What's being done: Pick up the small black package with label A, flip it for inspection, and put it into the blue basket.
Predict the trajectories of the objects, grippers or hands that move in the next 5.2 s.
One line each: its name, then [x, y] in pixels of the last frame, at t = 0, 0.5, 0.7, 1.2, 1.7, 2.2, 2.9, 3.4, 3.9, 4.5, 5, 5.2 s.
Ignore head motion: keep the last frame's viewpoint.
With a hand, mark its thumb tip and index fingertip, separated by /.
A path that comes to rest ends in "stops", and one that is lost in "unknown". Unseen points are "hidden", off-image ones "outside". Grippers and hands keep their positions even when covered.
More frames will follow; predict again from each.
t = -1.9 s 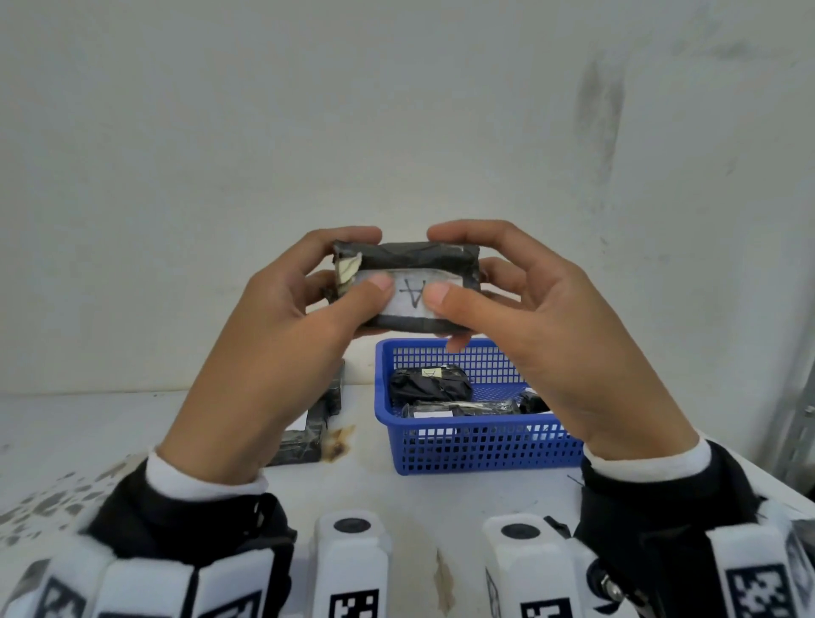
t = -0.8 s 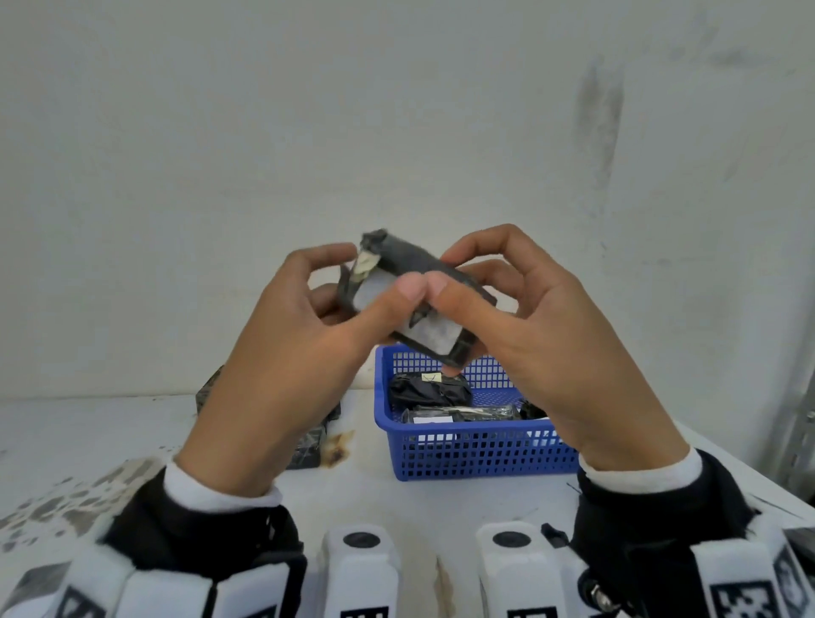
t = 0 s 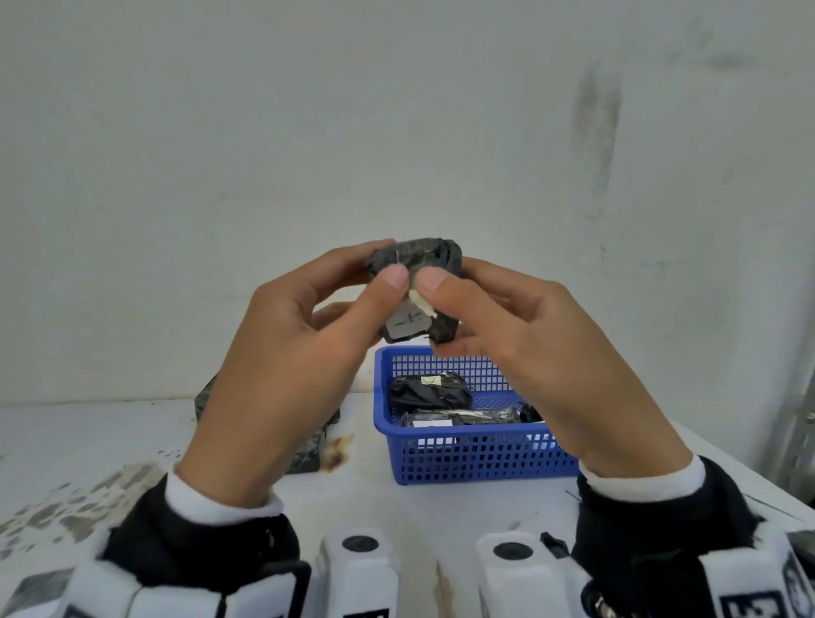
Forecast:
small black package with label A: [416, 289] [413, 290] [419, 294] [406, 290] [411, 302] [406, 286] [400, 283] [423, 295] [404, 318] [408, 335] [429, 302] [418, 278]
left hand: [406, 279]/[422, 247] [413, 271]/[418, 268] [403, 275]/[424, 267] [409, 291]/[383, 243] [403, 292]/[396, 237] [405, 288]/[384, 232] [383, 276]/[386, 256] [416, 289]/[387, 258] [390, 286]/[392, 247] [421, 268]/[413, 276] [433, 283]/[422, 258] [393, 287]/[382, 253]
right hand: [418, 271]/[399, 263] [418, 270]/[391, 265] [417, 271]/[403, 259] [412, 312]/[425, 229] [427, 288]/[424, 229] [428, 287]/[406, 247] [403, 287]/[387, 258] [416, 282]/[407, 233] [404, 319]/[415, 258] [410, 306]/[420, 268] [437, 291]/[442, 212] [440, 291]/[434, 224]

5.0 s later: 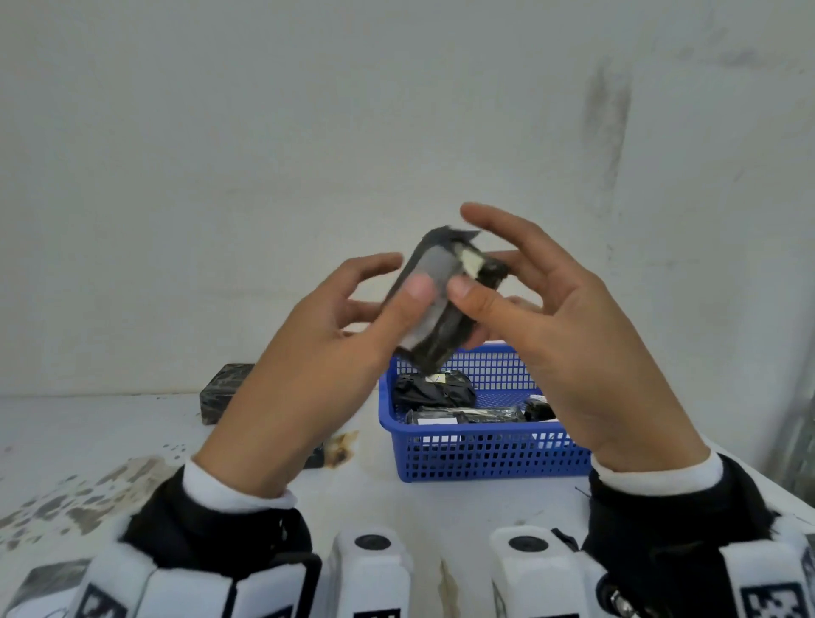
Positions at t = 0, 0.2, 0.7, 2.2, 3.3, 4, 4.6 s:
small black package with label A: [441, 298] [431, 274] [415, 278] [418, 296] [526, 336] [506, 380] [494, 392]
left hand: [447, 279]/[433, 255] [404, 283]/[393, 249] [387, 269]/[389, 240] [433, 290]/[417, 268] [391, 358]/[378, 360] [400, 377]/[386, 356] [399, 378]/[382, 355]
right hand: [448, 288]/[454, 208] [451, 287]/[446, 220] [438, 297]/[426, 258] [448, 274]/[429, 262] [536, 333]/[537, 326] [519, 370]/[515, 366] [504, 382]/[503, 379]

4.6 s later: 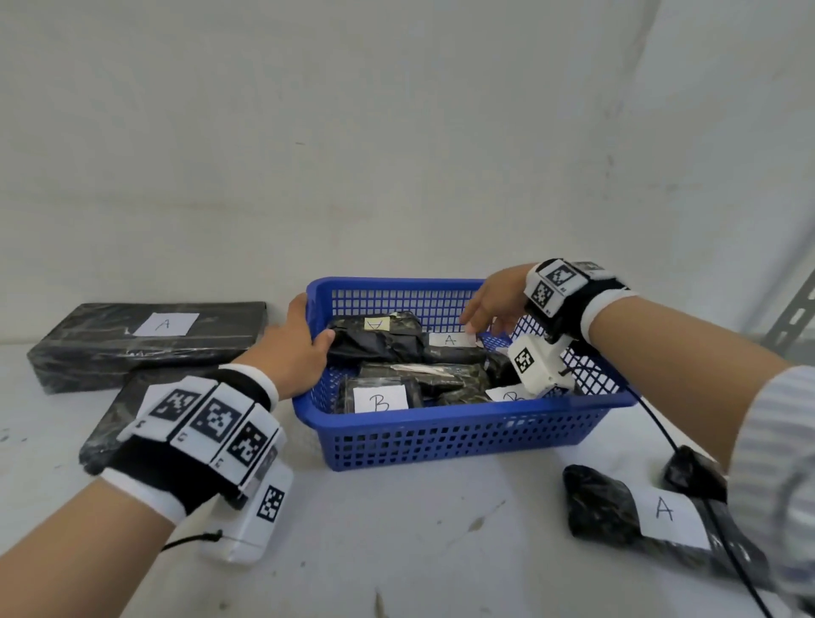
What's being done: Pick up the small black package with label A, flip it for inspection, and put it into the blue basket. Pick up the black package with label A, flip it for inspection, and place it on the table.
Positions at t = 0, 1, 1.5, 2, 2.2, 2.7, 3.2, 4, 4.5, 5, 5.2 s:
long black plastic-wrapped package with label A: [665, 525] [644, 516] [503, 416] [261, 256] [243, 247] [286, 234] [265, 239] [264, 281] [242, 291] hidden [154, 211]
left hand: [330, 330]/[309, 296] [401, 480]/[399, 493] [434, 415]/[437, 322] unknown
right hand: [466, 331]/[464, 324] [669, 579]/[646, 483] [540, 510]/[508, 354] [445, 309]/[431, 142] [408, 300]/[419, 95] [417, 308]/[479, 37] unknown

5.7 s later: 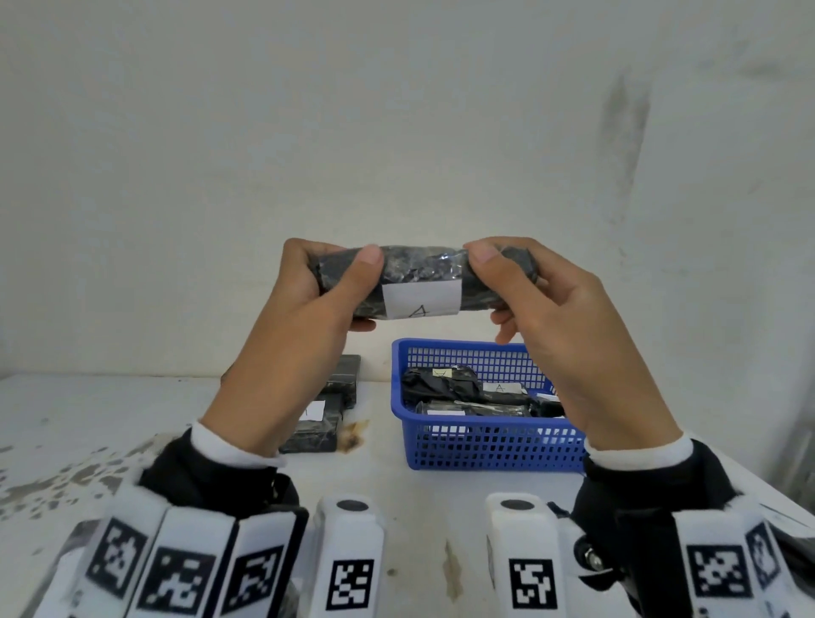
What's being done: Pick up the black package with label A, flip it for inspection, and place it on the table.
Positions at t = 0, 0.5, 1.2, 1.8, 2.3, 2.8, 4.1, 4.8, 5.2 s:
long black plastic-wrapped package with label A: [424, 280] [434, 283] [415, 274] [426, 281] [416, 273] [423, 279] [421, 262] [435, 266] [428, 269]
left hand: [377, 242]/[366, 260] [407, 238]/[368, 270] [407, 263]/[360, 234] [356, 241]/[363, 255] [400, 276]/[361, 246] [406, 253]/[370, 265] [385, 253]/[338, 217] [369, 254]/[368, 226] [406, 262]/[373, 235]
right hand: [477, 240]/[457, 257] [451, 265]/[469, 255] [472, 271]/[485, 224] [501, 241]/[500, 250] [460, 280]/[480, 206] [446, 280]/[484, 211] [488, 262]/[499, 218] [475, 265]/[495, 195] [453, 262]/[487, 202]

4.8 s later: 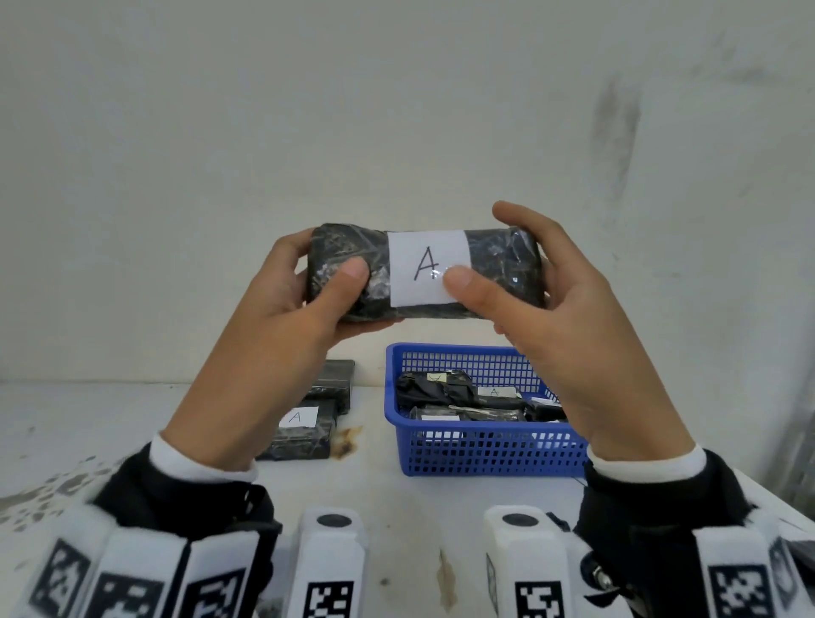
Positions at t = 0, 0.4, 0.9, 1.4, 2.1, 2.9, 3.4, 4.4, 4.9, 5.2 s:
long black plastic-wrapped package with label A: [424, 271] [417, 275] [410, 279] [417, 281] [398, 277] [408, 278] [387, 316] [406, 291] [399, 273] [405, 265]
left hand: [357, 260]/[357, 232] [394, 267]/[362, 240] [348, 241]/[360, 247] [402, 255]/[371, 239] [366, 248]/[360, 258] [408, 255]/[342, 223] [411, 307]/[379, 263] [392, 270]/[418, 266] [383, 293]/[371, 237] [390, 287]/[380, 229]
right hand: [463, 271]/[484, 200] [442, 268]/[476, 207] [492, 242]/[464, 240] [448, 263]/[469, 233] [458, 249]/[452, 253] [432, 277]/[459, 229] [447, 272]/[446, 268] [420, 291]/[414, 269] [405, 313]/[444, 206] [408, 306]/[438, 220]

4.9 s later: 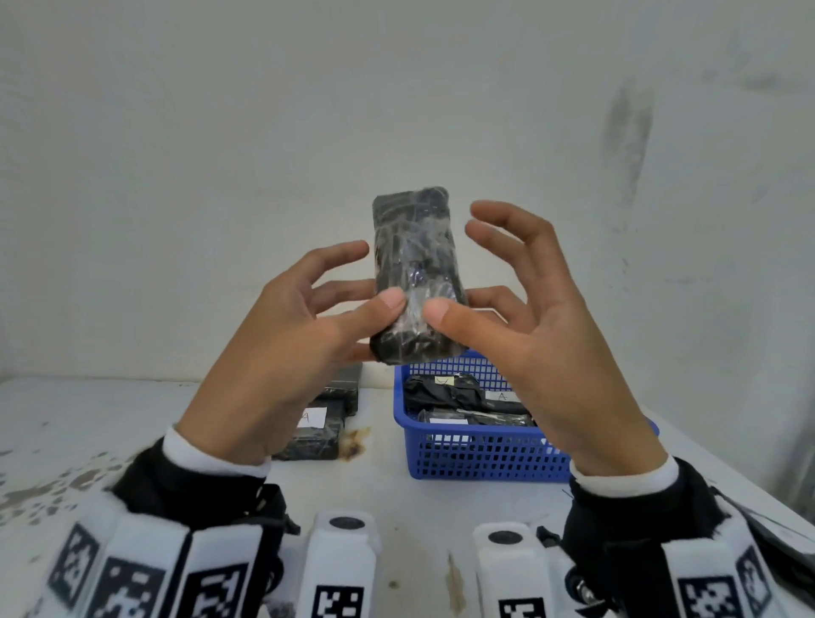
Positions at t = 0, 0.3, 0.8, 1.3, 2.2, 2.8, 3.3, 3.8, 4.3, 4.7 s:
long black plastic-wrapped package with label A: [418, 276] [423, 269] [426, 292] [430, 310] [441, 325] [440, 312] [419, 270] [416, 279] [428, 284] [431, 310]
left hand: [403, 296]/[389, 240] [410, 290]/[398, 232] [419, 290]/[414, 250] [418, 283]/[425, 268] [424, 281]/[434, 286] [424, 277]/[433, 296] [410, 292]/[379, 234] [399, 278]/[402, 247] [399, 272]/[413, 248] [409, 272]/[418, 269]
right hand: [423, 316]/[464, 211] [426, 309]/[455, 225] [451, 297]/[437, 264] [448, 287]/[430, 269] [460, 289]/[439, 260] [451, 284]/[434, 283] [425, 322]/[462, 210] [427, 304]/[436, 241] [449, 290]/[437, 250] [442, 289]/[435, 258]

